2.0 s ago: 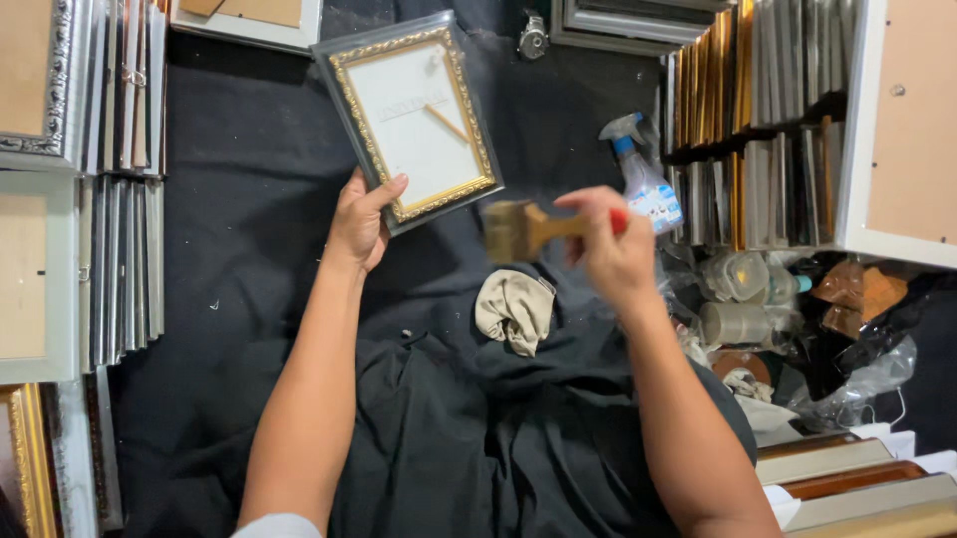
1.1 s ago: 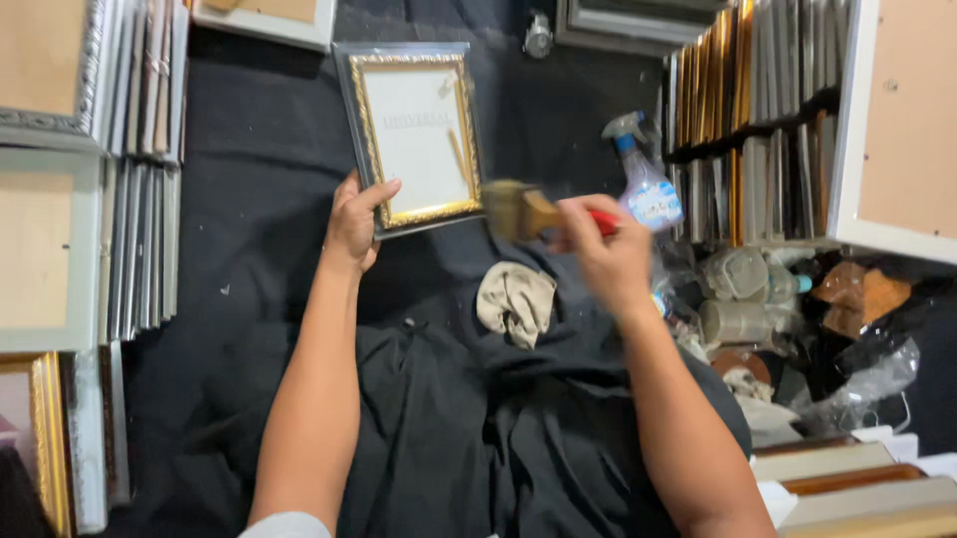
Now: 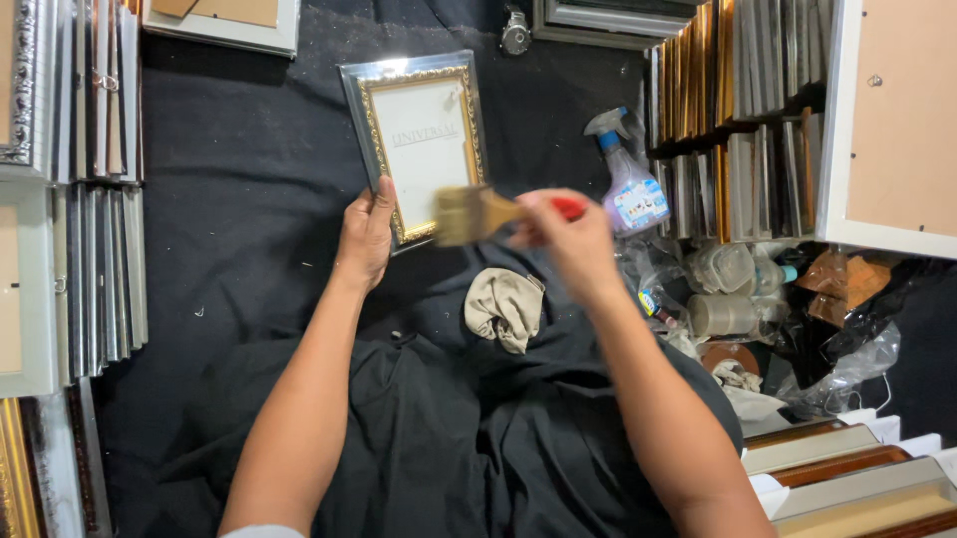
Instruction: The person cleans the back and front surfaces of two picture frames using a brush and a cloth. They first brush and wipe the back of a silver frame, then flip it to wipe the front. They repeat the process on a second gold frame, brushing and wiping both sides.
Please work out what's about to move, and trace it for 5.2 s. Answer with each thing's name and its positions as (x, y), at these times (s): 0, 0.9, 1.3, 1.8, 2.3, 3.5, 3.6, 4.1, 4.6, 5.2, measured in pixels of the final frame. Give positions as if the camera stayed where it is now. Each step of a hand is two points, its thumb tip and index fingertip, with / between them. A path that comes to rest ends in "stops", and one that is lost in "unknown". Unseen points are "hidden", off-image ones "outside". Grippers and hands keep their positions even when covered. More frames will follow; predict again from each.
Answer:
small gold-trimmed picture frame with silver back: (419, 149) (440, 165) (447, 172) (463, 180) (474, 190) (483, 212) (483, 211) (489, 219) (490, 222) (471, 201)
paintbrush with red-tipped wooden handle: (505, 212) (490, 205) (513, 193) (522, 186) (522, 173) (603, 176) (632, 175) (622, 148) (596, 144) (620, 162)
left hand: (385, 172)/(402, 184) (388, 200)/(406, 207) (397, 200)/(414, 210) (422, 195)/(439, 206) (434, 199)/(446, 222) (446, 219)/(443, 242) (444, 221)/(441, 243) (449, 229)/(446, 249) (451, 233)/(449, 251) (421, 210)/(421, 233)
right hand: (524, 200)/(522, 198) (513, 198)/(507, 193) (541, 189)/(535, 185) (552, 177)/(545, 181) (550, 169)/(544, 170) (630, 161)/(624, 173) (662, 165)/(656, 172) (657, 148)/(648, 153) (621, 147)/(614, 149) (646, 150)/(638, 163)

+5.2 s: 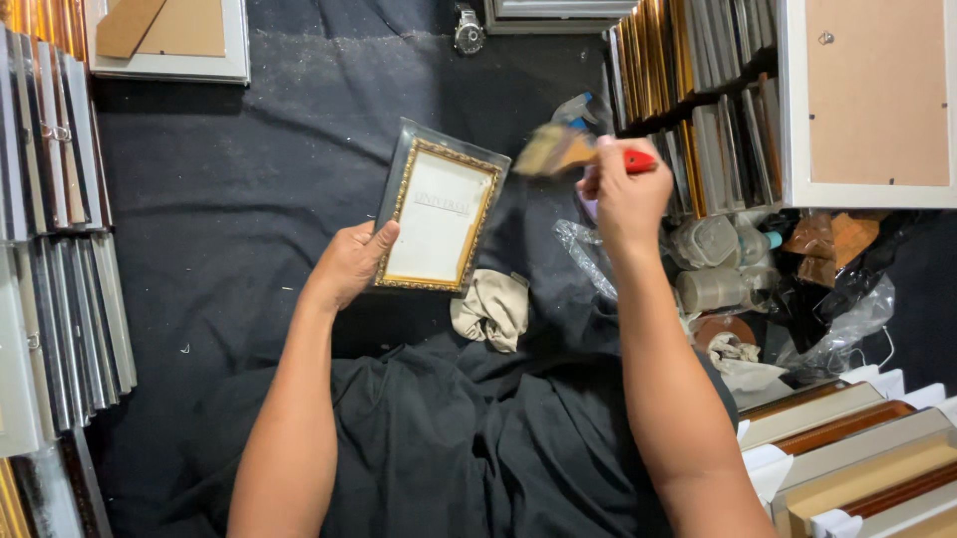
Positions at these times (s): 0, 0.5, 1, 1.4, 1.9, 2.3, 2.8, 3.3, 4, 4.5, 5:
small gold-trimmed picture frame with silver back: (440, 208) (405, 188) (406, 198) (409, 205) (383, 170) (391, 180) (447, 234) (457, 237) (444, 232) (453, 207) (423, 203)
paintbrush with red-tipped wooden handle: (580, 152) (547, 190) (546, 167) (538, 189) (426, 254) (527, 196) (480, 192) (505, 181) (585, 224) (556, 246) (515, 248)
left hand: (390, 223)/(393, 246) (364, 192)/(381, 216) (354, 193)/(381, 214) (352, 198)/(382, 219) (338, 185)/(370, 193) (327, 183)/(372, 204) (371, 201)/(442, 241) (396, 212)/(424, 274) (386, 216)/(405, 240) (389, 215)/(408, 220) (367, 203)/(405, 208)
right hand: (604, 138)/(598, 152) (562, 166)/(559, 173) (565, 157)/(562, 163) (556, 170)/(557, 182) (436, 254)/(431, 248) (544, 185)/(543, 195) (498, 188)/(496, 194) (528, 172)/(524, 181) (584, 146)/(566, 143) (525, 176)/(533, 194) (445, 261)/(438, 236)

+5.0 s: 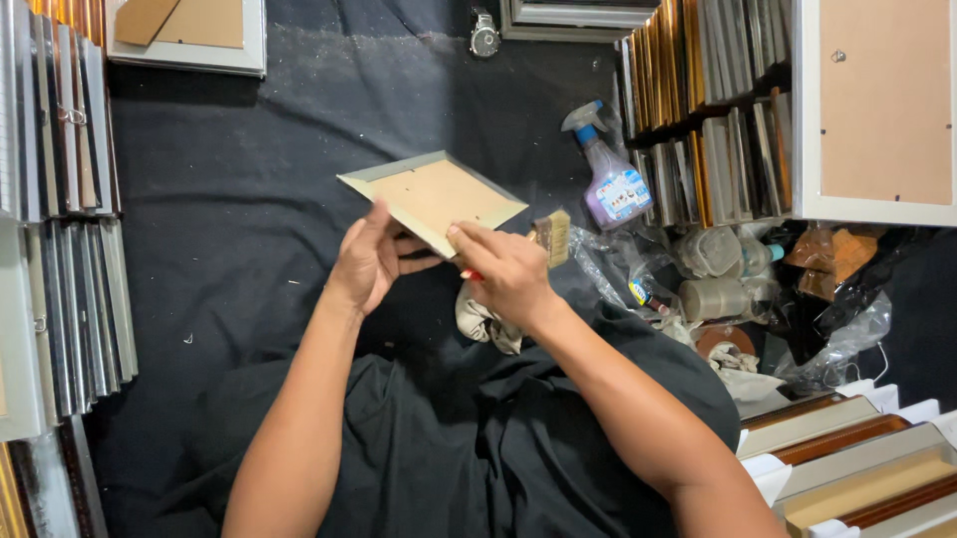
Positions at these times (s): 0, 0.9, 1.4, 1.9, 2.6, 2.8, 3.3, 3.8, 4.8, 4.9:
small gold-trimmed picture frame with silver back: (437, 202) (416, 195) (404, 189) (424, 203) (438, 214) (432, 215) (441, 219) (444, 221) (393, 187) (393, 186)
paintbrush with red-tipped wooden handle: (526, 250) (435, 262) (446, 265) (463, 246) (485, 213) (576, 172) (592, 163) (594, 162) (426, 290) (416, 259)
left hand: (381, 200)/(418, 206) (374, 189)/(394, 201) (330, 181)/(377, 179) (331, 186)/(387, 177) (332, 189)/(415, 178) (332, 184)/(421, 180) (349, 193)/(410, 194) (366, 191)/(415, 202) (298, 175)/(367, 161) (296, 174)/(359, 167)
right hand: (456, 260)/(450, 235) (454, 270)/(449, 253) (464, 266)/(457, 258) (477, 255)/(472, 247) (497, 213)/(494, 209) (601, 168)/(594, 177) (616, 159)/(610, 166) (611, 156)/(604, 164) (445, 280)/(442, 288) (438, 267)/(425, 253)

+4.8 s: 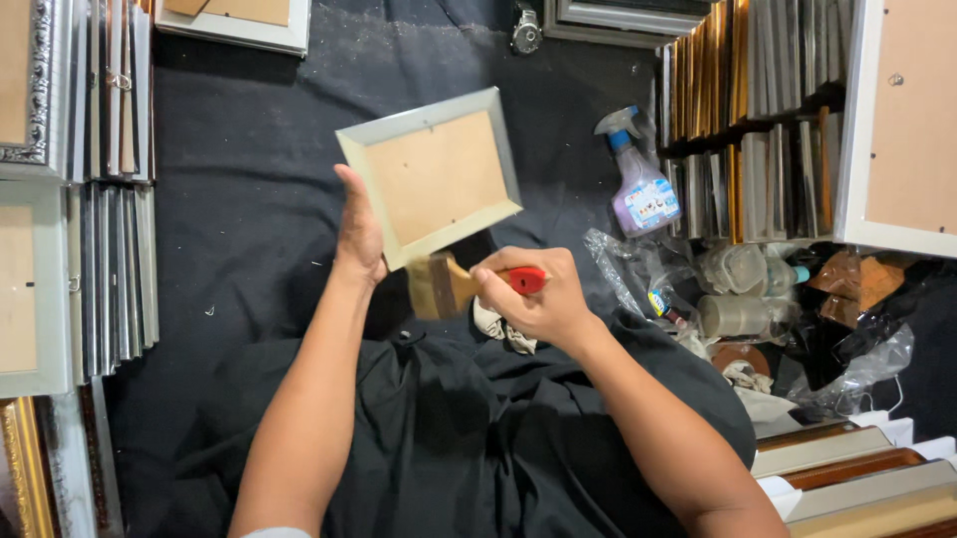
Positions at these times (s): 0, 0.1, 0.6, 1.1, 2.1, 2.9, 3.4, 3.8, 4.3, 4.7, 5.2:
small gold-trimmed picture frame with silver back: (432, 176) (432, 176) (426, 169) (453, 210) (469, 224) (439, 216) (448, 219) (457, 215) stops
paintbrush with red-tipped wooden handle: (468, 282) (464, 250) (558, 208) (599, 171) (496, 214) (579, 222) (576, 213) stops
beige cloth: (502, 323) (502, 323) (502, 323) (502, 323) (502, 323) (502, 323) (516, 325) (541, 314) (500, 266) (488, 252) (521, 249)
left hand: (343, 156)/(406, 149) (340, 155)/(398, 154) (323, 152)/(397, 130) (413, 180)/(423, 202) (420, 195)/(431, 220) (399, 190)/(408, 199) (426, 220)/(371, 210) (438, 231)/(392, 200) (440, 208)/(441, 207) (442, 211)/(438, 186) (478, 220)/(497, 259)
right hand: (478, 275)/(474, 282) (473, 261)/(461, 246) (565, 204)/(559, 206) (608, 169)/(601, 167) (511, 211)/(503, 199) (550, 271)/(560, 231) (520, 291)/(532, 284) (536, 251)/(525, 237) (531, 248)/(531, 253) (520, 248)/(501, 229) (534, 225)/(519, 197)

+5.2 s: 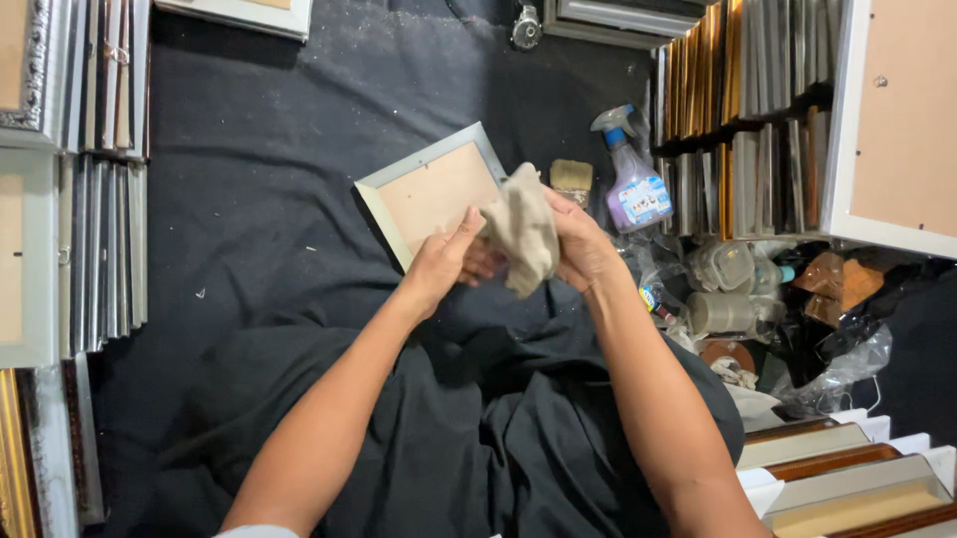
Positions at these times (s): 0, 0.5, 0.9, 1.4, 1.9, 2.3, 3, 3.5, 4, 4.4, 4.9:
beige cloth: (522, 229) (501, 220) (531, 246) (671, 206) (517, 302) (499, 314) (508, 306) stops
left hand: (477, 207)/(494, 248) (450, 201)/(452, 208) (428, 237)/(363, 168) (435, 234)/(387, 177) (434, 231)/(403, 180) stops
right hand: (531, 213)/(517, 186) (521, 210)/(508, 189) (546, 204)/(538, 204) (737, 186)/(658, 157) (532, 267)/(532, 243) (496, 284)/(492, 267) (505, 273)/(508, 261) (519, 262)/(524, 249) (509, 267)/(510, 252) (522, 256)/(526, 241) (516, 265)/(519, 252)

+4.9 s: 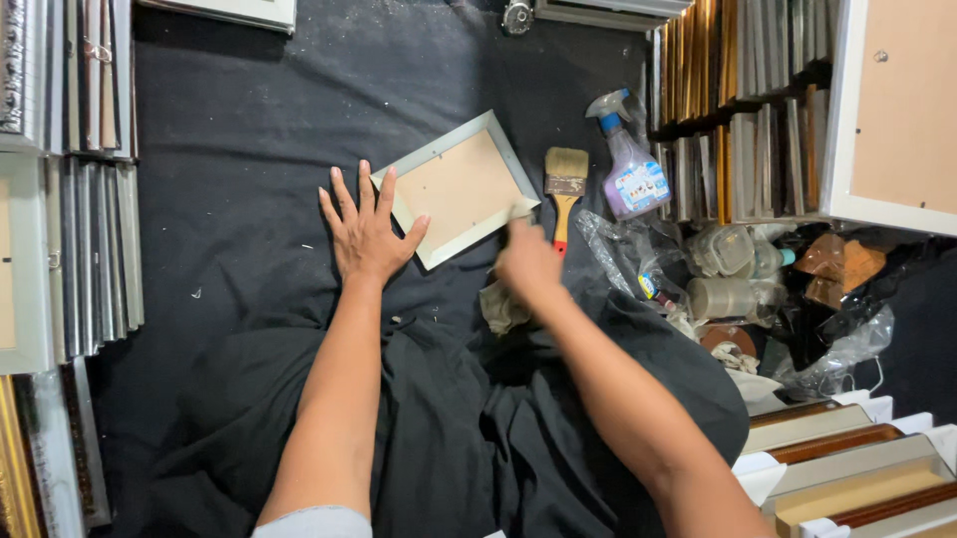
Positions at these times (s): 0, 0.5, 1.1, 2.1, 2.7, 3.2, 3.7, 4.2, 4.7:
beige cloth: (504, 296) (495, 303) (477, 265) (454, 233) (464, 236) (478, 228) (454, 222) (444, 219) (448, 212)
left hand: (426, 220)/(389, 168) (426, 220)/(388, 168) (400, 205)/(392, 168) (404, 205)/(372, 167) (404, 209)/(372, 170) (407, 207)/(367, 168) stops
right hand: (510, 254)/(514, 240) (478, 252)/(479, 236) (417, 289)/(428, 263) (412, 246)/(431, 215) (406, 240)/(417, 210) (421, 194)/(447, 189) (390, 211)/(405, 191) (376, 215)/(385, 191) (394, 205)/(401, 180)

